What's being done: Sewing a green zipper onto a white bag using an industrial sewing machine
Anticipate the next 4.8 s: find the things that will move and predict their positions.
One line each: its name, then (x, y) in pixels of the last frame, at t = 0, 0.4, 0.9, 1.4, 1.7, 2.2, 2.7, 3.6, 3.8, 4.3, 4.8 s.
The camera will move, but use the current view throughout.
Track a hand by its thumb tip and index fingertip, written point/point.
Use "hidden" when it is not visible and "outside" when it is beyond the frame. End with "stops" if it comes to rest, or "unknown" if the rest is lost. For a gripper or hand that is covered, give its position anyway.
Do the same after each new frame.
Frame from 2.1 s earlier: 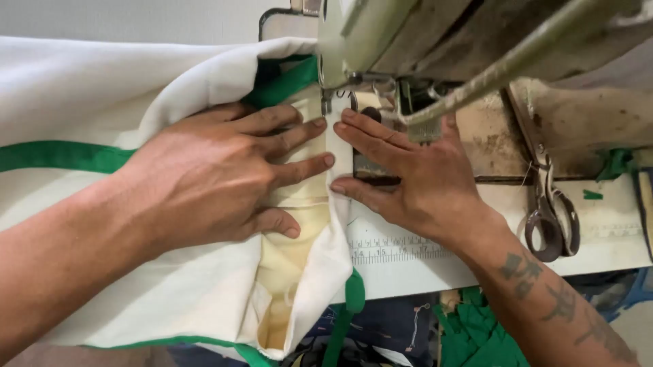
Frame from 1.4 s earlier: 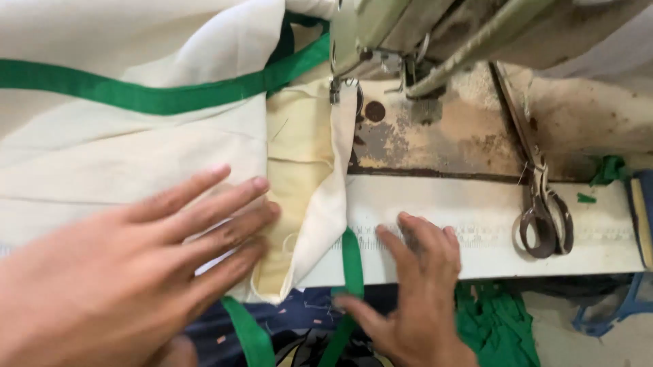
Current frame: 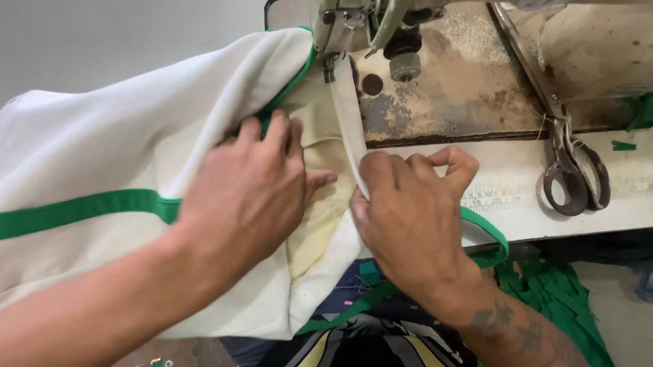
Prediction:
white bag with green handles: (184, 189) (181, 183) (181, 185) (197, 179) (192, 172) (183, 140) (155, 132) (198, 210) (197, 207) (202, 224) (186, 200)
left hand: (333, 181)/(282, 136) (324, 198)/(335, 151) (316, 193)/(335, 160) (329, 190)/(339, 140) (315, 194)/(331, 140) (314, 164)/(325, 110) (312, 166)/(320, 119) (317, 185)/(335, 127) (255, 157)/(302, 110) (321, 197)/(333, 142) (278, 185)/(341, 149)
right hand: (366, 184)/(371, 181) (347, 187)/(349, 172) (342, 174)/(342, 133) (345, 177)/(338, 135) (337, 183)/(334, 137) (338, 148)/(336, 102) (378, 154)/(388, 69) (349, 254)/(380, 260) (374, 259)/(358, 258) (372, 301)/(393, 327) (359, 310)/(375, 304)

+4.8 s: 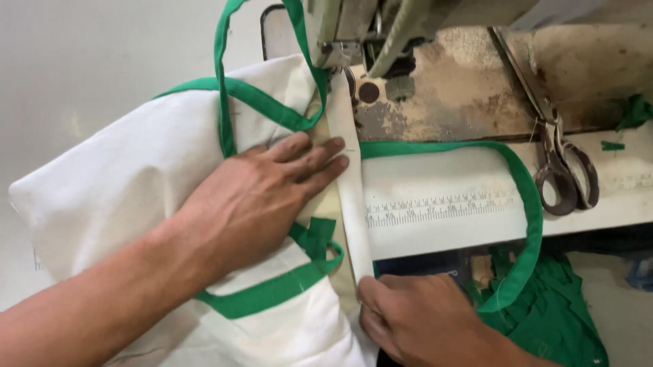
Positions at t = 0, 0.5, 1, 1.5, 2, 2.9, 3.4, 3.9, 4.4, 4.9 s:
white bag with green handles: (199, 219) (195, 216) (199, 210) (197, 210) (195, 192) (193, 177) (184, 181) (181, 189) (207, 193) (220, 222)
green zipper strip: hidden hidden hidden hidden hidden hidden hidden (234, 240) (229, 213) (236, 159)
left hand: (284, 196)/(345, 160) (266, 166)/(243, 157) (302, 190)/(337, 142) (322, 206)/(341, 145) (312, 189)/(338, 130) (306, 165)/(331, 105) (300, 164)/(324, 101) (201, 260)/(159, 192) (237, 163)/(178, 91) (209, 114)/(192, 149)
right hand: (365, 313)/(381, 306) (341, 216)/(340, 150) (343, 216)/(341, 147) (345, 215)/(341, 149) (345, 202)/(341, 133) (355, 188)/(357, 102) unknown

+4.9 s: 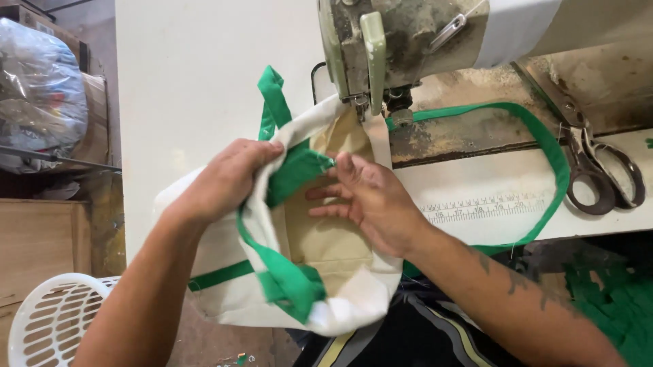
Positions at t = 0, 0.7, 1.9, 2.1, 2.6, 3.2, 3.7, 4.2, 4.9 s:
green zipper strip: (296, 175) (341, 289) (336, 347) (339, 301) (369, 206) (340, 206) (348, 211) (332, 245) (340, 231)
left hand: (278, 146)/(268, 170) (347, 210)/(320, 206) (295, 260)/(322, 248) (278, 242)/(277, 223) (364, 234)/(340, 224) (336, 216)/(325, 208) (337, 229)/(348, 185) (341, 233)/(347, 188) (335, 215)/(350, 195)
right hand: (337, 168)/(319, 161) (324, 286)/(321, 275) outside (406, 276)/(394, 288) (395, 154)/(401, 154) (327, 292)/(332, 257) (316, 301)/(326, 268) (313, 300)/(316, 260) (338, 271)/(332, 264)

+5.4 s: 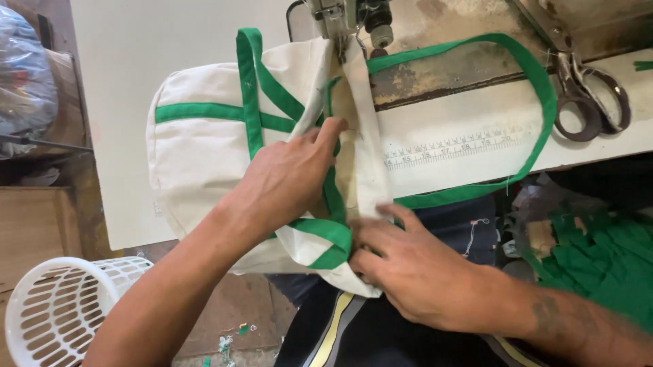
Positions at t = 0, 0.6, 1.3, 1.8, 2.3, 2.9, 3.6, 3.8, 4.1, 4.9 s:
white bag with green handles: (270, 163) (269, 163) (272, 149) (264, 148) (256, 153) (260, 150) (262, 152) (262, 152) (262, 153) (253, 160)
green zipper strip: (333, 194) (351, 176) (348, 168) (348, 170) (352, 169) (350, 168) (358, 169) (356, 166) (356, 169) (336, 162)
left hand: (318, 187)/(332, 137) (345, 130)/(350, 113) (345, 119)/(360, 98) (363, 140)/(357, 88) (353, 107)/(344, 71) (357, 114)/(346, 70) (350, 129)/(347, 85) (355, 131)/(346, 82) (366, 127)/(346, 84) (331, 117)/(337, 89)
right hand: (364, 273)/(359, 276) (367, 156)/(382, 148) (386, 136)/(400, 135) (377, 141)/(388, 145) (378, 162)/(390, 156) (382, 146)/(392, 148) (380, 159)/(393, 152) (381, 157)/(393, 150) (382, 159)/(394, 151) (368, 196)/(376, 170)

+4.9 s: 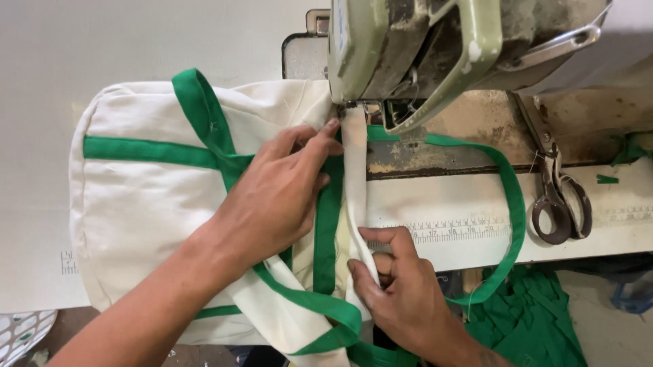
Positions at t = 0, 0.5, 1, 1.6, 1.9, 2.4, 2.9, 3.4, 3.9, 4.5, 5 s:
green zipper strip: (325, 234) (339, 238) (341, 236) (334, 239) (340, 232) (342, 228) (340, 229) (344, 232) (344, 230) (345, 223) (347, 217)
left hand: (325, 178)/(337, 149) (339, 188)/(341, 138) (343, 191)/(341, 135) (342, 193)/(346, 146) (334, 176)/(338, 136) (339, 175)/(332, 152) (343, 195)/(330, 149) (350, 196)/(338, 146) (350, 199)/(341, 140) (345, 188)/(326, 151) (343, 187)/(341, 142)
right hand: (351, 267)/(361, 235) (354, 271)/(361, 236) (351, 286)/(355, 235) (340, 211)/(352, 133) (367, 185)/(348, 138) (345, 209)/(343, 149) (343, 208)/(345, 149) (344, 210)/(345, 146) (341, 211)/(345, 147) (344, 204)/(340, 142) (631, 152)/(635, 133)

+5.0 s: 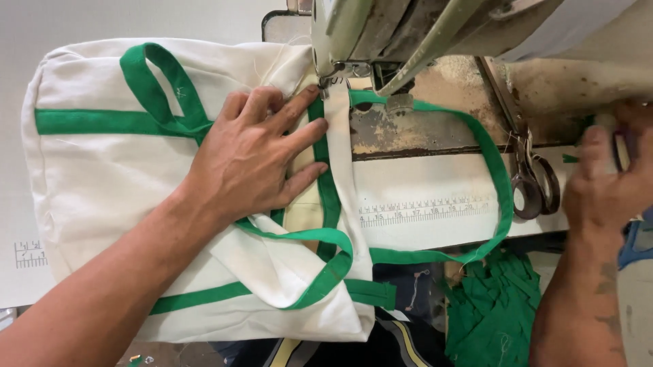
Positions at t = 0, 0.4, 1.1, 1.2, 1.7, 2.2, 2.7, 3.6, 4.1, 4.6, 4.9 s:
white bag with green handles: (196, 192) (199, 190) (212, 194) (217, 195) (209, 199) (214, 192) (210, 195) (211, 195) (211, 168) (206, 181) (216, 201)
green zipper strip: (330, 199) (323, 196) (325, 200) (326, 199) (331, 206) (332, 213) (330, 210) (328, 193) (323, 152) (328, 193) (328, 193)
left hand: (325, 169)/(322, 124) (319, 173)/(322, 125) (327, 207)/(315, 178) (330, 211)/(316, 180) (330, 241)/(333, 205) (332, 238)/(351, 196) (327, 239)/(343, 198) (311, 208)/(329, 159) (302, 173)/(328, 123) (339, 314)/(315, 324) (346, 356)/outside
right hand: (590, 131)/(592, 113) (544, 223)/(528, 225) (365, 282)/(384, 310) (362, 280)/(380, 300) (353, 294)/(365, 306) (373, 294)/(367, 315) (345, 203)/(337, 141) (340, 208)/(331, 151) (338, 173)/(331, 117) (342, 155)/(348, 95) (388, 251)/(406, 247)

